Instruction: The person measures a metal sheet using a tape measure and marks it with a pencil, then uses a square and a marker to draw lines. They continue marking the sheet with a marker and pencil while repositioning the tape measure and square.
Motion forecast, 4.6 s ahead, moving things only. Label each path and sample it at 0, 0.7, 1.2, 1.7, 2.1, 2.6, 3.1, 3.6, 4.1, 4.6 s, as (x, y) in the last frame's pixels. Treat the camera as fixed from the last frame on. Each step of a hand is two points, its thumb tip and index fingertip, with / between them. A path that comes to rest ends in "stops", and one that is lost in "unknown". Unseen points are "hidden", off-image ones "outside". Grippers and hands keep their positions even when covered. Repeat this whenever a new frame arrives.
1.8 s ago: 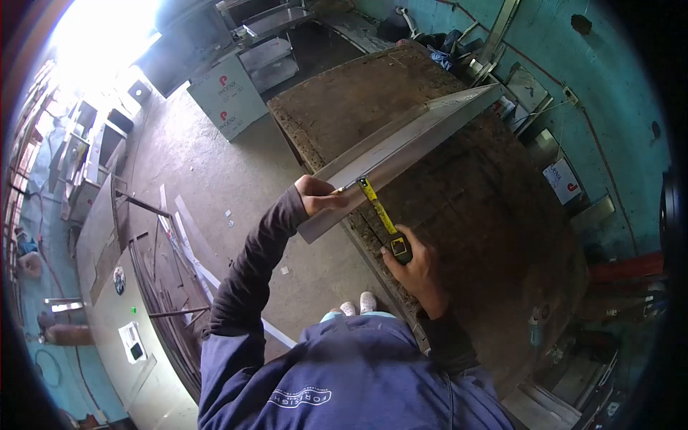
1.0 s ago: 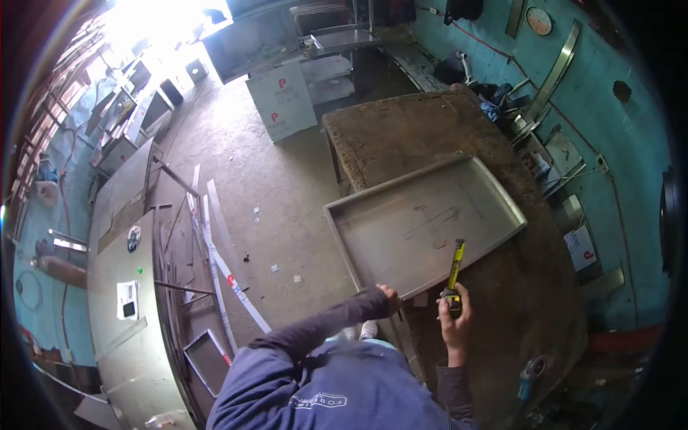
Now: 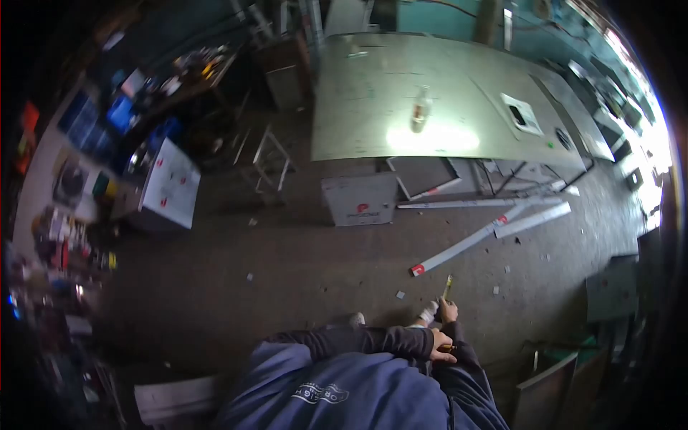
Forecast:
yellow and black tape measure: (444, 303) (300, 196) (280, 137) (297, 70) (324, 56) (322, 48) (316, 42) (329, 45) stops
yellow pencil: hidden hidden hidden hidden (287, 53) (298, 41) (313, 41) (325, 37) stops
left hand: (453, 363)/(442, 351) (310, 185)/(306, 187) (273, 120)/(274, 128) (282, 88)/(283, 92) (291, 53)/(291, 56) (302, 41)/(302, 44) (315, 42)/(319, 43) (328, 38)/(326, 40) stops
right hand: (440, 297)/(444, 299) (290, 198)/(298, 199) (272, 134)/(279, 138) (291, 68)/(297, 69) (319, 53)/(327, 56) (319, 46)/(325, 48) (313, 41)/(319, 42) (325, 46)/(332, 43) stops

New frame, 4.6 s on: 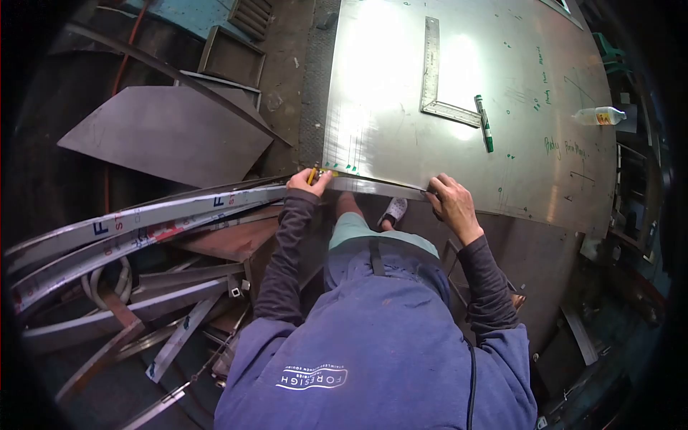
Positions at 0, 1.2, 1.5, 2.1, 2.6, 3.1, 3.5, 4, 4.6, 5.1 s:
yellow and black tape measure: (435, 193) (403, 188) (398, 186) (431, 193) stops
yellow pencil: (313, 175) (348, 171) (345, 169) (341, 167) (340, 170) (340, 174) (340, 174) (321, 177) (333, 204) hidden
left hand: (329, 173)/(315, 182) (353, 175)/(347, 164) (349, 174)/(343, 167) (346, 174)/(340, 166) (344, 175)/(338, 168) (343, 175)/(339, 170) (342, 174)/(339, 168) (327, 163)/(331, 162) (350, 187)/(341, 184) (368, 316)/(352, 319)
right hand: (430, 195)/(434, 188) (397, 188)/(396, 181) (389, 186)/(390, 180) (423, 193)/(425, 189) (423, 190)/(422, 184) stops

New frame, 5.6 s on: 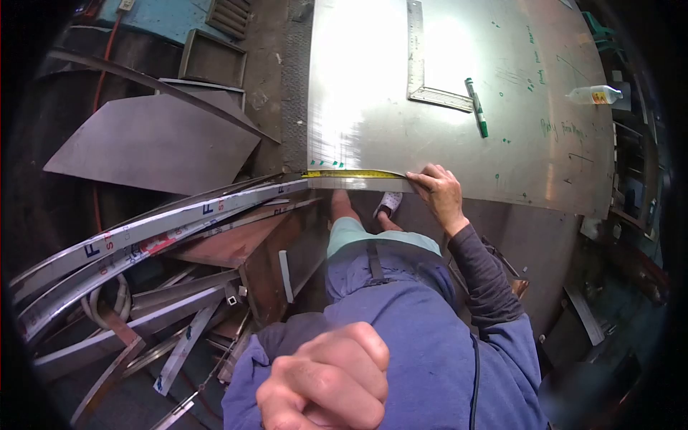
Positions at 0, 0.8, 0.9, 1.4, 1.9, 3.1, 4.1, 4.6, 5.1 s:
left hand: outside (345, 188)/(338, 187) (347, 186)/(339, 186) (345, 189)/(340, 187) (346, 186)/(339, 185) (343, 187)/(336, 186) (348, 187)/(340, 187) stops

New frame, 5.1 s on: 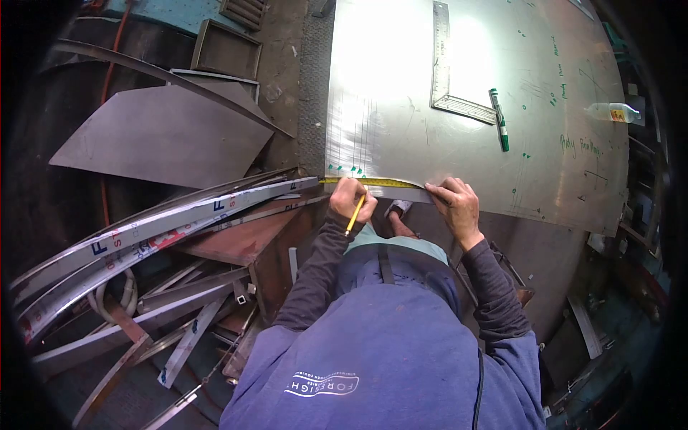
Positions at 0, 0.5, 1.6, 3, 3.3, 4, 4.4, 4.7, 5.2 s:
yellow and black tape measure: (437, 195) (438, 194) (442, 193) (480, 202) stops
yellow pencil: (356, 213) (356, 214) (339, 198) (341, 195) (340, 198) (344, 204) (387, 212) stops
left hand: (365, 192)/(359, 193) (366, 194)/(359, 194) (352, 184)/(347, 175) (353, 184)/(347, 177) (353, 184)/(347, 176) (358, 181)/(353, 171) (400, 198)/(393, 196) stops
right hand: (433, 195)/(429, 187) (433, 196)/(429, 186) (437, 195)/(433, 187) (475, 202)/(476, 196) stops

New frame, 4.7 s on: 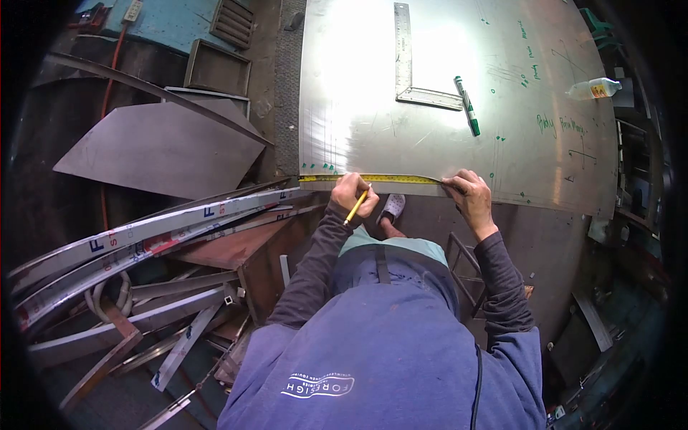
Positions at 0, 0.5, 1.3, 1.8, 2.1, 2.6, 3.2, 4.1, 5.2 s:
yellow pencil: (357, 205) (360, 205) (365, 206) (367, 206) (363, 203) (364, 204) (370, 206) (369, 206) (329, 208)
left hand: (368, 189)/(360, 188) (368, 188)/(361, 189) (378, 190)/(371, 189) (378, 188)/(371, 189) (377, 190)/(371, 189) (380, 190)/(371, 189) (382, 189)/(375, 188) (380, 189)/(374, 190) (351, 184)/(344, 189)

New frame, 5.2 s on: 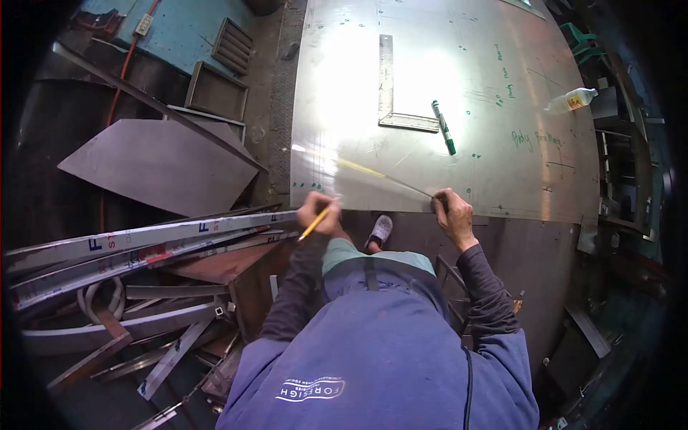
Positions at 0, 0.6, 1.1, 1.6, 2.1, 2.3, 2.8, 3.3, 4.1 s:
yellow and black tape measure: (441, 202) (489, 159) (492, 166) stops
yellow pencil: (316, 221) (273, 274) (287, 274) (451, 249) hidden hidden hidden hidden hidden
green marker: (444, 127) (444, 127) (458, 136) (475, 153) stops
left hand: (336, 200)/(330, 204) (276, 248)/(285, 246) (292, 251)/(297, 251) (450, 258)/(442, 246) (444, 253)/(435, 238) (453, 287)/(442, 272) (458, 299)/(449, 280) (462, 288)/(452, 272) (359, 242)/(347, 241)
right hand: (432, 204)/(434, 199) (476, 130)/(500, 118) (452, 156)/(451, 134) (433, 167)/(445, 150) (435, 167)/(445, 152) (435, 166)/(444, 151) (436, 168)/(444, 153) (437, 168)/(446, 153) (424, 151)/(430, 121)

